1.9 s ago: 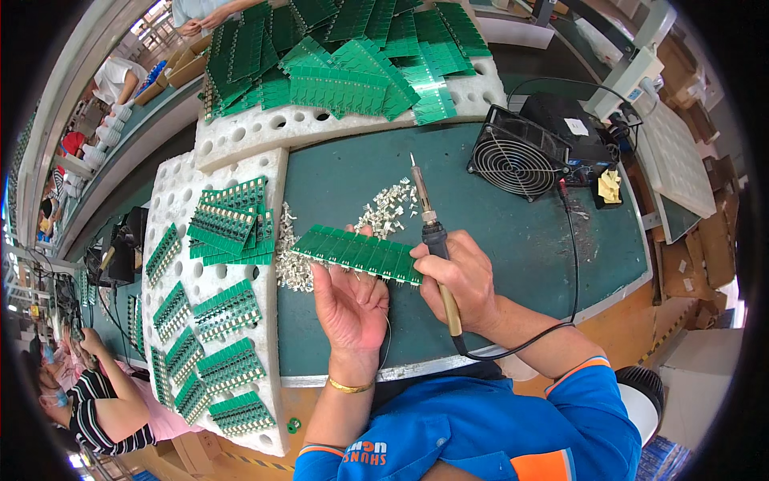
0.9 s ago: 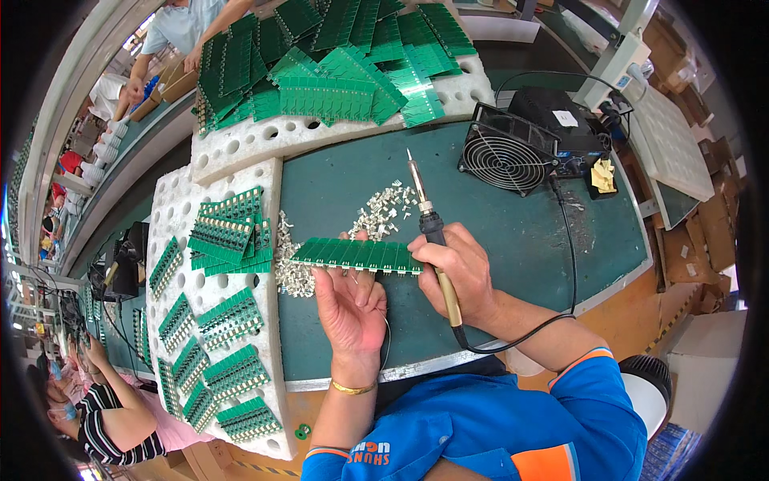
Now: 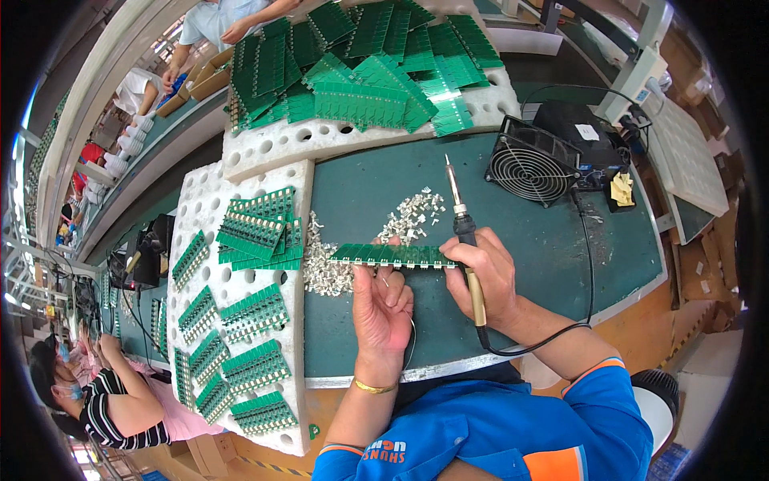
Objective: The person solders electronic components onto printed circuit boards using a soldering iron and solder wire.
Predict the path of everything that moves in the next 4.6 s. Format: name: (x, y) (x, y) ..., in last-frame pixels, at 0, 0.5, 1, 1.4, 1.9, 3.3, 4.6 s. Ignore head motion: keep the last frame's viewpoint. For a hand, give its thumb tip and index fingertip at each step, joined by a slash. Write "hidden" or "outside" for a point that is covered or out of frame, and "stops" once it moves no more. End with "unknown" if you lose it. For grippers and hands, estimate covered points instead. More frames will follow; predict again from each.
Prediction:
soldering iron with gold handle: (465, 231) (465, 230) (467, 230) (468, 229) (471, 234) (473, 248) (484, 349)
green circuit board panel: (393, 255) (395, 254) (396, 253) (397, 254) (389, 252) (399, 260) (454, 297)
left hand: (347, 264)/(380, 242) (352, 265)/(380, 242) (378, 265)/(378, 243) (380, 266)/(381, 241) (386, 264)/(383, 245) (400, 284)/(407, 279) (449, 330)/(445, 327)
right hand: (453, 264)/(453, 250) (457, 262)/(456, 251) (453, 262)/(455, 250) (455, 259)/(457, 249) (455, 258)/(460, 254) (455, 271)/(455, 273) (480, 358)/(476, 363)

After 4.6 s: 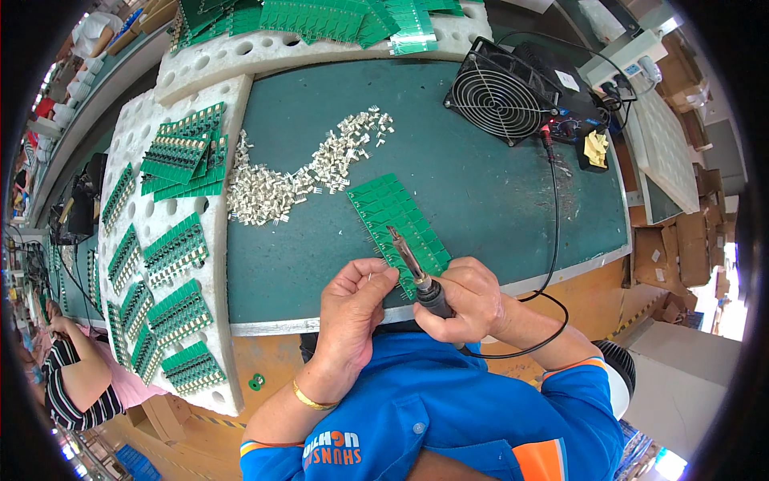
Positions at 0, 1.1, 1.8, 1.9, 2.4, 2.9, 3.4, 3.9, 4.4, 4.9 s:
soldering iron with gold handle: (431, 296) (436, 343) (431, 353) (429, 353) (428, 352) (429, 350) (428, 352) (428, 357) stops
green circuit board panel: (398, 232) (367, 296) stops
left hand: (390, 270)/(386, 267) (363, 342)/(356, 327) (359, 340)/(360, 333) stops
right hand: (426, 307)/(422, 312) (464, 370)/(442, 344) (447, 387)/(432, 359) (446, 388)/(431, 360) (445, 389)/(430, 359) (442, 378)/(432, 353) (443, 381)/(432, 357) (437, 385)/(429, 362) (434, 385)/(427, 363) (430, 385)/(426, 367)

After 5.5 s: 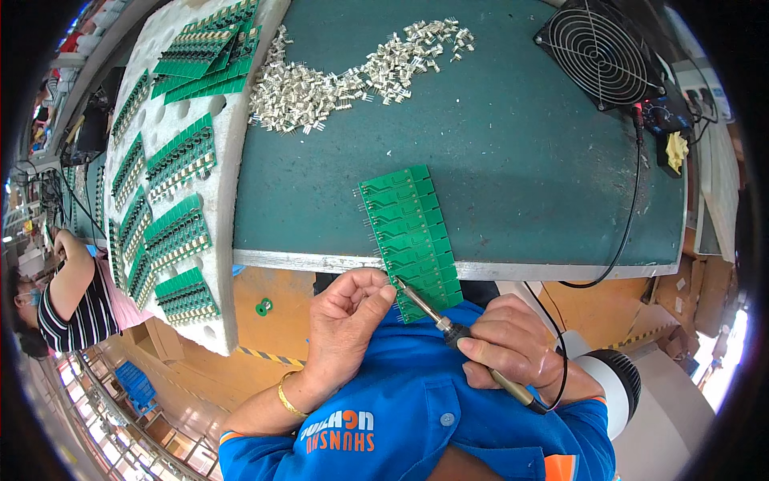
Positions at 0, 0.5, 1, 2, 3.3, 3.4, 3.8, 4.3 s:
soldering iron with gold handle: (458, 335) (459, 335) (470, 330) (502, 266) (460, 277) (460, 277) (480, 279) (498, 266)
green circuit board panel: (411, 243) (412, 242) (414, 242) (461, 218) (424, 220) (424, 219) (421, 213) (424, 208)
left hand: (389, 290)/(391, 284) (390, 289)/(392, 285) (391, 288)/(392, 285) (451, 284)/(456, 260) (422, 280)/(417, 250) (418, 279)/(415, 246) (410, 272)/(409, 238) (407, 270)/(408, 235)
right hand: (459, 358)/(463, 344) (462, 357)/(466, 342) (473, 357)/(475, 337) (461, 289)/(489, 288) (446, 305)/(439, 307) (445, 304)/(440, 307) (443, 312)/(457, 310) (461, 304)/(479, 295)

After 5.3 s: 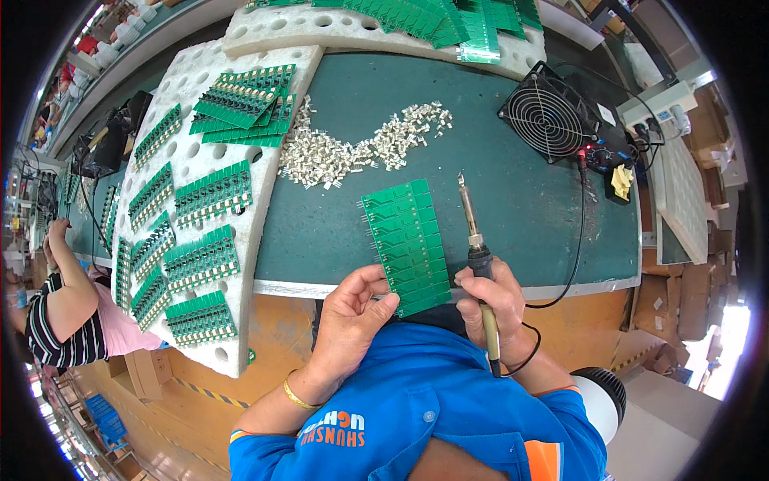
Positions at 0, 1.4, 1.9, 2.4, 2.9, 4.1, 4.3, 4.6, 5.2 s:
soldering iron with gold handle: (481, 262) (462, 269) (473, 290) (465, 287) hidden (462, 285) (461, 284) (461, 284) (480, 284)
green circuit board panel: (407, 248) (415, 265) stops
thin silver solder wire: hidden (372, 292) (368, 281) (384, 276) (386, 276) (388, 275) (388, 275) (389, 275) (368, 269)
left hand: (397, 297)/(396, 268) (355, 295)/(356, 275) (359, 284)/(355, 264) (371, 279)/(364, 243) (372, 280)/(367, 241) (374, 279)/(375, 243) (375, 278)/(376, 242) (374, 277)/(378, 243) (361, 271)/(357, 253)
right hand: (451, 303)/(467, 279) (459, 324)/(465, 283) (483, 302)/(477, 293) (471, 292)/(467, 285) unknown

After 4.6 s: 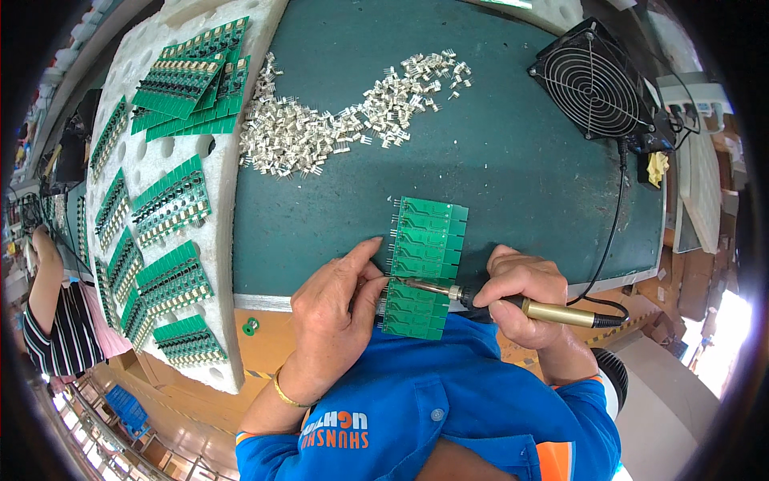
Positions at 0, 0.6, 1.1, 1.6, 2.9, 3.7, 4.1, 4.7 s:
soldering iron with gold handle: (481, 299) (503, 302) (483, 279) (482, 291) (549, 156) (482, 6) outside hidden
green circuit board panel: (424, 268) (424, 268) (424, 268) (419, 266) (419, 125) outside outside hidden
thin silver solder wire: (392, 278) (365, 275) (352, 314) hidden hidden hidden hidden hidden
left hand: (373, 279)/(376, 241) (357, 275)/(350, 257) (367, 305)/(350, 309) (377, 321)/(379, 325) (365, 276)/(382, 252) (370, 294)/(373, 269) (368, 299)/(376, 274) (253, 386)/(269, 376)
right hand: (483, 304)/(483, 300) (508, 309)/(507, 302) (459, 332)/(466, 304) (450, 330)/(461, 313) (460, 200)/(517, 168) (382, 70)/(444, 22) outside unknown

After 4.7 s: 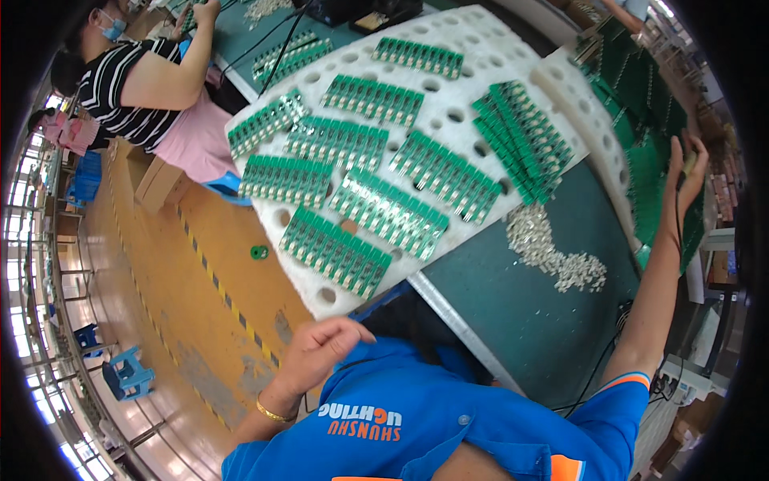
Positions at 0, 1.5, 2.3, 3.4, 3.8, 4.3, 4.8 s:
soldering iron with gold handle: hidden (397, 283) (461, 297) (568, 390) (558, 377) (552, 375) (551, 374)
green circuit board panel: (334, 253) (332, 256) (349, 274) (536, 372) (529, 357) (528, 352) (528, 350)
thin silver solder wire: hidden hidden hidden (427, 369) (425, 354) stops
left hand: (357, 332)/(370, 335) (287, 225)/(284, 224) (289, 253)/(286, 248) (485, 395)/(505, 398) (480, 387)/(497, 387) stops
right hand: (679, 140)/(691, 137) (388, 303)/(382, 295) (442, 312)/(443, 317) (525, 390)/(556, 390) (517, 378)/(547, 377) (514, 376)/(539, 376) (515, 375)/(539, 376)

